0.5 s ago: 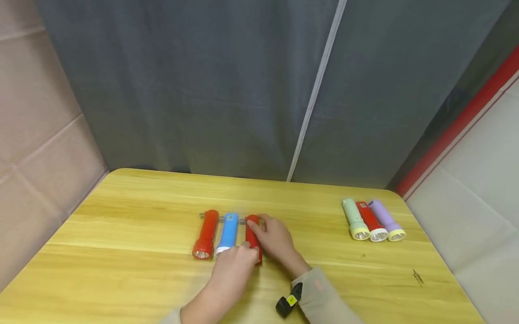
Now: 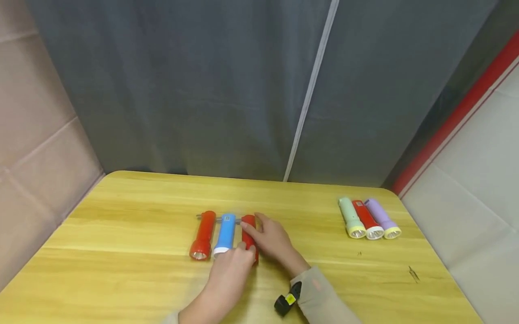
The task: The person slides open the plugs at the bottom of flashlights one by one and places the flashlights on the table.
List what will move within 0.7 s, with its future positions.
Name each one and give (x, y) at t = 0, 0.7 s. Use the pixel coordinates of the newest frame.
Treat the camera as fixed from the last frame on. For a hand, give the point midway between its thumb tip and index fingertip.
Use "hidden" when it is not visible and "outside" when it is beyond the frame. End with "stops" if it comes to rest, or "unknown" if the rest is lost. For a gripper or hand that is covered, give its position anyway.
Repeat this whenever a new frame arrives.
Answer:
left hand: (246, 261) (306, 251)
right hand: (248, 220) (310, 213)

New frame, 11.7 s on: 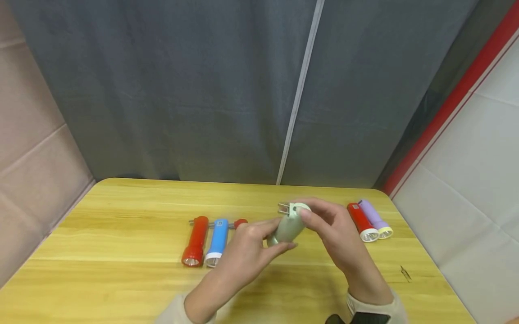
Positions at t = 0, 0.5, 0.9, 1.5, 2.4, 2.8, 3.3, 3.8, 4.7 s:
pale green flashlight: (289, 226) (288, 222) (288, 223) (288, 228) (271, 236) (269, 239) (265, 240) (263, 242) (263, 235)
left hand: (293, 236) (291, 234) (293, 240) (283, 256) (269, 261) (270, 263) (268, 267) (268, 267) (289, 261)
right hand: (293, 210) (291, 215) (291, 212) (290, 211) (268, 227) (267, 229) (263, 229) (261, 232) (304, 215)

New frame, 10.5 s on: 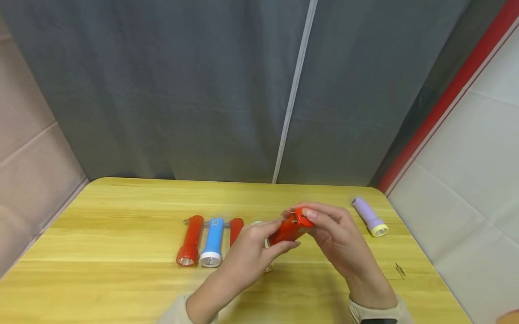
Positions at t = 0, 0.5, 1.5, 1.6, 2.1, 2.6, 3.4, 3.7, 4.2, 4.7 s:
left hand: (298, 236) (296, 234) (298, 241) (298, 242) (299, 242) (299, 239) (298, 236) (300, 241) (293, 239) (299, 251)

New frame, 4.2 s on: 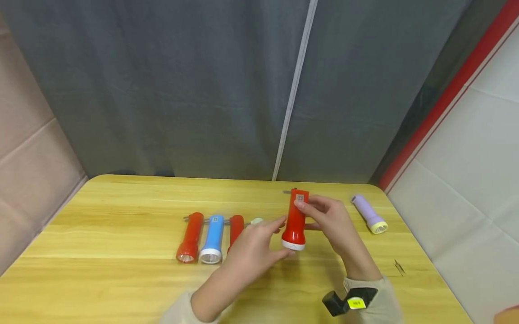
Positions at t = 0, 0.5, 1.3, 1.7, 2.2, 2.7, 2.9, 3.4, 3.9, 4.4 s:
red flashlight with white rim: (296, 220) (293, 225) (286, 235) (283, 236) stops
left hand: (292, 237) (298, 248) (295, 253) (291, 254) (288, 255) (285, 255) (287, 256) (290, 257) (333, 256) (361, 246)
right hand: (296, 203) (291, 212) (283, 226) (281, 227) (281, 227) (278, 226) (279, 225) (291, 220) (329, 213) (367, 201)

